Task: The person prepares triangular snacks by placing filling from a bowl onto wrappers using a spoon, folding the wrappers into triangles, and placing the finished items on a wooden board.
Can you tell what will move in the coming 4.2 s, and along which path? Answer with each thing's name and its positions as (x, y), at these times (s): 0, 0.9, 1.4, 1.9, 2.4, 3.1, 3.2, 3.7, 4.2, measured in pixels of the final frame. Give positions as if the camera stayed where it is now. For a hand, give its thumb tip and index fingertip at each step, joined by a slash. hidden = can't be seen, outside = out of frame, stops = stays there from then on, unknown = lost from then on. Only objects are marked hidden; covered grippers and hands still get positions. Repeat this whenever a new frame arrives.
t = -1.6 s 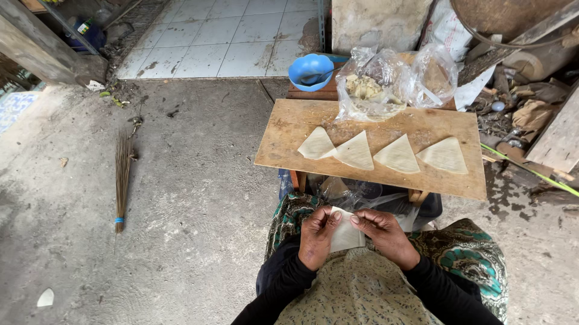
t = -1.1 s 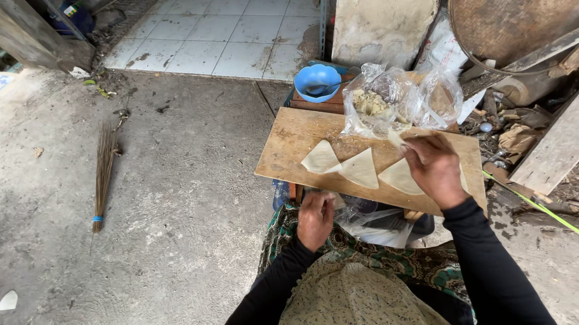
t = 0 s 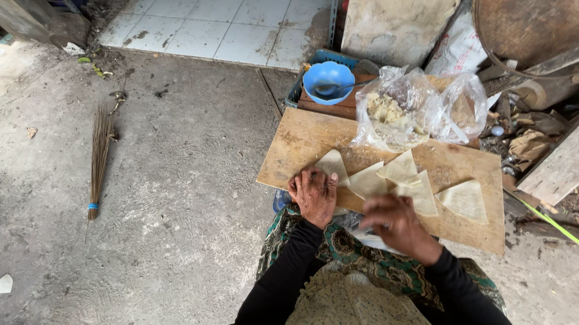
left hand: (338, 175)/(327, 178) (334, 184)/(320, 182) stops
right hand: (367, 219)/(365, 224) (414, 140)/(416, 140) (432, 148)/(416, 147) (415, 173)/(407, 159) (422, 175)/(403, 166) (439, 195)/(426, 182) (439, 191)/(422, 179) (426, 145)/(412, 134) (428, 145)/(416, 138)

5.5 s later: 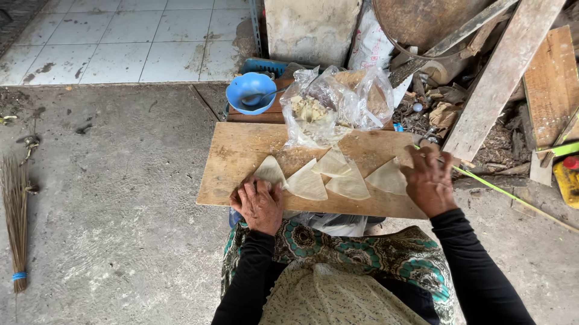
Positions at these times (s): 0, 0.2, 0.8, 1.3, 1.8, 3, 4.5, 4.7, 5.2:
right hand: (415, 172)/(406, 169) (407, 174)/(395, 161) (357, 139)/(346, 126) (360, 131)/(358, 119) (355, 166)/(340, 152) (358, 138)/(348, 130) (300, 173)/(284, 167) (293, 174)/(273, 159) (293, 172)/(278, 158)

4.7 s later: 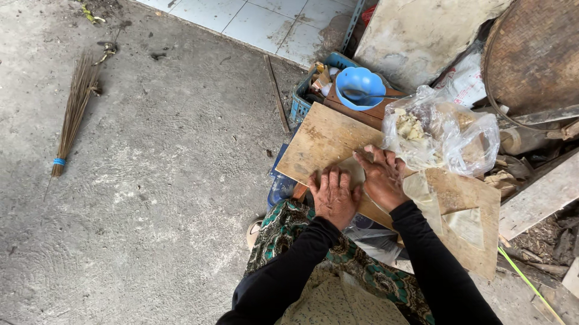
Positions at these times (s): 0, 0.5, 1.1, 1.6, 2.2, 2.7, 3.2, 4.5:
white plastic spoon: hidden hidden hidden hidden hidden (452, 153) (465, 139) (492, 231)
left hand: (357, 188)/(345, 171) (357, 188)/(346, 172) (357, 189)/(345, 173) (357, 192)/(343, 175) (355, 186)/(346, 172) (305, 235)/(298, 220) (302, 233)/(294, 225) (302, 223)/(294, 213)
right hand: (369, 178)/(356, 156) (371, 176)/(362, 156) (367, 175)/(357, 154) (370, 179)/(366, 180) (486, 173)/(493, 171) (460, 160)/(461, 160) (477, 147)/(477, 142) (526, 257)/(521, 248)

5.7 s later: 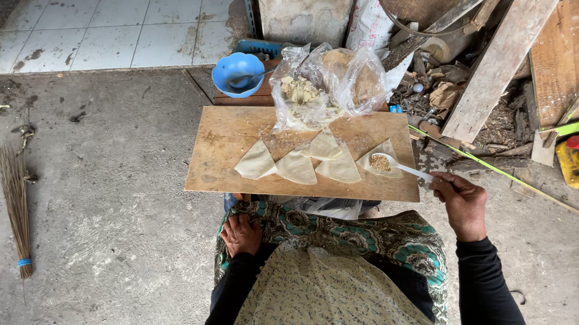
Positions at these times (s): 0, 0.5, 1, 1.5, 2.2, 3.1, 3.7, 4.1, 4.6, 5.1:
white plastic spoon: (404, 168) (367, 173) (378, 151) (363, 99) (376, 125) (349, 155) (322, 176) (321, 172) (365, 102) (376, 107)
right hand: (439, 182)/(435, 174) (401, 186)/(397, 178) (413, 169)/(408, 165) (373, 101)/(372, 96) (412, 134)/(405, 133) (380, 165)/(375, 156) (355, 186)/(350, 179) (353, 190)/(344, 184) (380, 107)/(377, 103) (399, 114)/(394, 108)

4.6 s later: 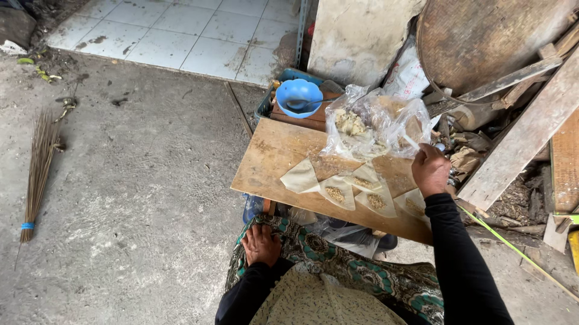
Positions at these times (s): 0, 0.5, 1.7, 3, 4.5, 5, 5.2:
white plastic spoon: (411, 143) (421, 149) (351, 181) (406, 131) (325, 182) (328, 181) (338, 180)
right hand: (425, 150)/(423, 146) (443, 160)/(439, 154) (386, 191)/(378, 187) (415, 136)/(413, 129) (356, 195)/(351, 186) (358, 193)/(353, 185) (371, 192)/(367, 184)

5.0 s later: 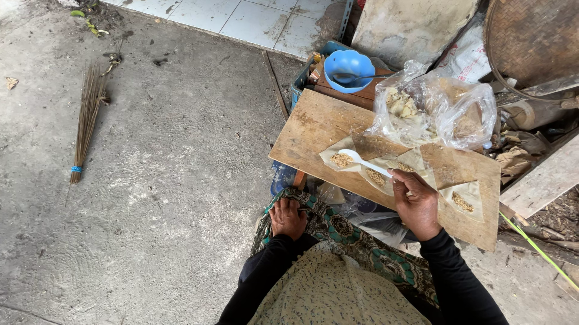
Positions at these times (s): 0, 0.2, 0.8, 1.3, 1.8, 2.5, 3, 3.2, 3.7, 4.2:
white plastic spoon: (367, 163) (377, 164) (443, 173) (447, 168) (470, 131) (465, 146) stops
left hand: (302, 213)/(296, 205) (302, 213)/(296, 205) (301, 212)/(295, 206) (301, 212)/(294, 205) (303, 208)/(298, 202) (325, 156)/(315, 146) (335, 156)/(332, 155) (339, 155)/(341, 152) (340, 157)/(342, 147) (345, 160)/(348, 161)
right hand: (396, 180)/(392, 171) (409, 181)/(406, 172) (474, 198)/(471, 189) (473, 197)/(471, 186) (473, 153)/(475, 138) (361, 175)/(368, 166) (360, 168)/(362, 165) (355, 166)/(355, 160) (357, 175)/(350, 163) (353, 174)/(350, 166)

